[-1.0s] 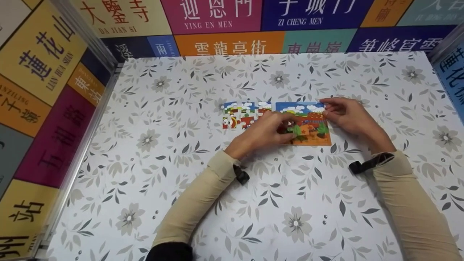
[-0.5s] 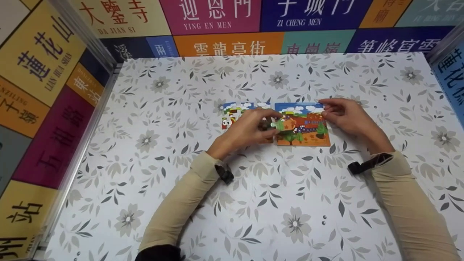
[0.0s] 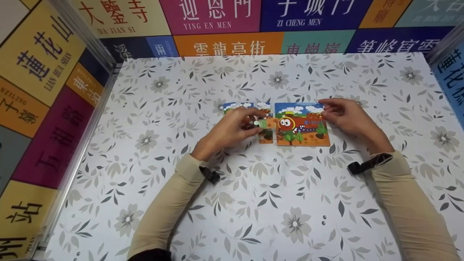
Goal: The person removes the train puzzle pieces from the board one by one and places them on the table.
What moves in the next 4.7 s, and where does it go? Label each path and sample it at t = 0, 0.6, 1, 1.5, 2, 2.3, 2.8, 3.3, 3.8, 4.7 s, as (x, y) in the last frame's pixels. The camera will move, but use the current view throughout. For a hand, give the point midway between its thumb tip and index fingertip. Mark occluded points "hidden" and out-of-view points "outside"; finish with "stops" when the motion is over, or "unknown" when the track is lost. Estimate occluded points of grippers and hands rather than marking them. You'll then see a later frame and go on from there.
puzzle piece with green cactus and orange ground: (266, 124) (251, 130) (247, 137) (248, 140) (249, 140) hidden hidden hidden hidden hidden
left hand: (269, 121) (253, 127) (251, 135) (251, 139) (254, 138) (265, 131) (289, 132) (293, 135) (293, 134) (293, 131)

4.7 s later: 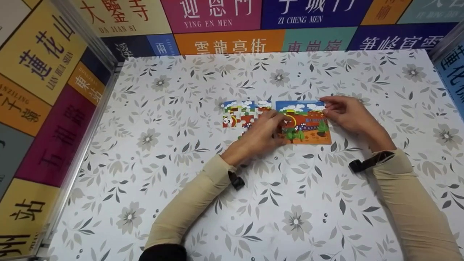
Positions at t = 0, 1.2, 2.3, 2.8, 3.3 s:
corner puzzle piece with green plants: (287, 137) (286, 134) (256, 123) (246, 123) (237, 129)
left hand: (294, 129) (292, 129) (267, 115) (253, 117) (241, 124)

